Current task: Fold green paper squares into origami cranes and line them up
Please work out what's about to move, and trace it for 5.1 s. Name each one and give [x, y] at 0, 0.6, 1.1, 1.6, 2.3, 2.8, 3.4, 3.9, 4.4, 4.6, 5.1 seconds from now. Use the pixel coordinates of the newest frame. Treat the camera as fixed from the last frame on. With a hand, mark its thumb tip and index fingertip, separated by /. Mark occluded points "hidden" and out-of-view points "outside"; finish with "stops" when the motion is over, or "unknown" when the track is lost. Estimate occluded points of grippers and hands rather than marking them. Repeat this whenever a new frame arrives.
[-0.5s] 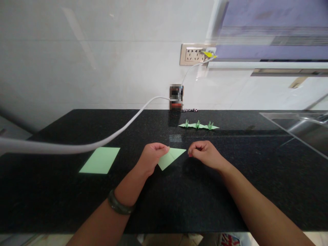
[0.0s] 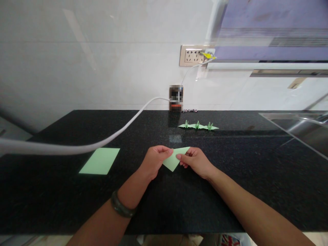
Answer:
partly folded green origami paper: [173, 158] [176, 160] [176, 152] [180, 153] [176, 161] [174, 161] [173, 161] [172, 163] [172, 163] [175, 162] [178, 166]
left hand: [174, 151]/[173, 153] [176, 152]/[175, 158] [172, 145]/[176, 153] [177, 154]/[178, 153] [175, 153]/[179, 155] [174, 153]/[177, 155] [175, 152]/[177, 155] [177, 152]/[175, 157] [176, 151]/[175, 157] [176, 153]/[176, 158] [179, 155]/[178, 158]
right hand: [177, 156]/[180, 161] [179, 154]/[184, 161] [186, 158]/[178, 154] [187, 144]/[182, 144] [186, 159]/[176, 155] [184, 165]/[174, 159] [182, 167]/[173, 159] [182, 167]/[173, 161] [182, 168]/[174, 163] [181, 156]/[179, 155] [180, 159]/[180, 162]

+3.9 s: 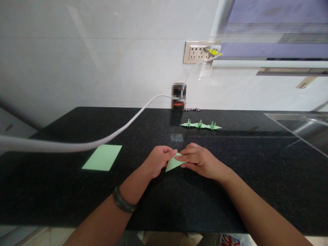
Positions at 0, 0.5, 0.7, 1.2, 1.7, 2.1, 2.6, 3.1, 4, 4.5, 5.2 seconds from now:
partly folded green origami paper: [174, 162] [174, 162] [177, 161] [179, 165] [179, 165] [174, 155] [176, 161] [176, 161] [182, 151] [177, 164] [173, 149]
left hand: [179, 151]/[177, 156] [177, 150]/[177, 156] [178, 152]/[178, 157] [180, 155]/[180, 158] [181, 156]/[180, 158] [173, 146]/[171, 149] [178, 150]/[177, 153] [178, 152]/[177, 155] [179, 153]/[180, 157] [180, 154]/[179, 153] [169, 142]/[168, 146]
right hand: [184, 166]/[174, 160] [184, 167]/[175, 162] [183, 155]/[180, 154] [181, 158]/[182, 162] [182, 159]/[183, 162] [194, 158]/[191, 160] [179, 158]/[182, 163] [180, 159]/[184, 167] [185, 151]/[184, 157] [181, 158]/[184, 166] [188, 147]/[187, 152]

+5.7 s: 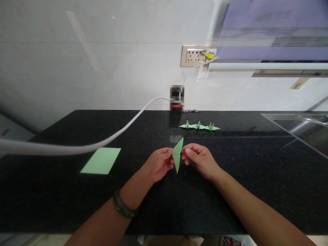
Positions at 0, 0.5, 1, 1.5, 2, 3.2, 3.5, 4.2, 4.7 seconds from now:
partly folded green origami paper: [177, 154] [178, 155] [178, 155] [181, 152] [187, 156] [178, 149] [181, 147] [184, 151] [184, 150]
left hand: [175, 150]/[176, 155] [175, 151]/[177, 156] [175, 151]/[176, 155] [173, 149]/[175, 151] [178, 153]/[179, 160] [172, 145]/[171, 151] [176, 150]/[175, 153] [183, 158]/[180, 161] [185, 159]/[183, 164]
right hand: [186, 150]/[183, 152] [180, 160]/[180, 157] [180, 160]/[180, 157] [181, 155]/[181, 154] [183, 157]/[183, 157] [189, 144]/[181, 148] [185, 151]/[186, 147] [180, 157]/[179, 154] [187, 147]/[185, 149]

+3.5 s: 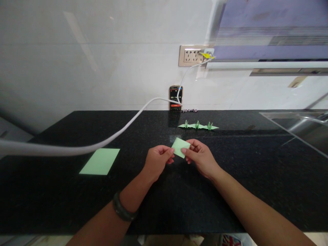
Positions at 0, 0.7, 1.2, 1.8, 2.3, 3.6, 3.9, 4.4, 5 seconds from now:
partly folded green origami paper: [180, 147] [182, 150] [183, 149] [182, 146] [179, 148] [179, 145] [179, 145] [184, 153] [181, 151]
left hand: [175, 150]/[174, 153] [181, 157]/[179, 161] [183, 159]/[181, 163] [181, 156]/[179, 156] [180, 154]/[174, 158] [178, 154]/[177, 158] [178, 155]/[176, 160] [181, 157]/[180, 161] [179, 156]/[179, 158]
right hand: [183, 150]/[184, 147] [179, 157]/[178, 153] [186, 146]/[184, 149] [181, 151]/[180, 154] [179, 154]/[177, 157] [180, 153]/[182, 156] [190, 143]/[188, 142] [186, 147]/[186, 150] [185, 147]/[184, 147]

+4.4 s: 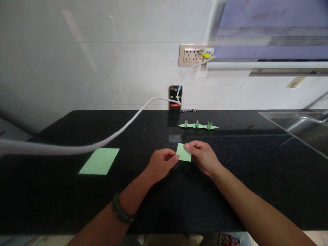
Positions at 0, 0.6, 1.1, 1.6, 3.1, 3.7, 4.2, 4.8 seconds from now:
partly folded green origami paper: [183, 152] [181, 150] [176, 151] [175, 150] [178, 154] [175, 154] stops
left hand: [180, 157]/[180, 161] [179, 156]/[178, 157] [174, 148]/[177, 147] [173, 147]/[176, 146] [175, 150]/[180, 150] [172, 146]/[178, 147] [172, 146]/[176, 149] [172, 147]/[175, 150]
right hand: [186, 147]/[186, 149] [185, 146]/[184, 147] [182, 150]/[185, 147] [184, 150]/[182, 146] [183, 150]/[179, 148] [183, 157]/[176, 148] [183, 158]/[174, 151] [182, 159]/[173, 152]

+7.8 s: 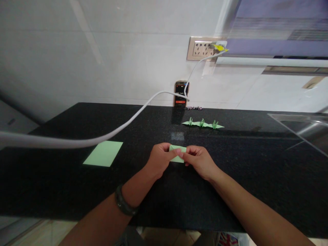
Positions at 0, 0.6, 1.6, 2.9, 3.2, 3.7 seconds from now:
partly folded green origami paper: [177, 154] [180, 154] [183, 153] [179, 144] [182, 146] [183, 147]
left hand: [182, 151]/[179, 152] [179, 146]/[178, 150] [182, 150]/[181, 154] [177, 144]/[178, 146] [180, 148]/[183, 149] [182, 149]/[185, 151]
right hand: [180, 154]/[183, 159] [182, 153]/[184, 157] [185, 148]/[186, 155] [188, 153]/[182, 150] [190, 148]/[188, 148] [189, 147]/[188, 149]

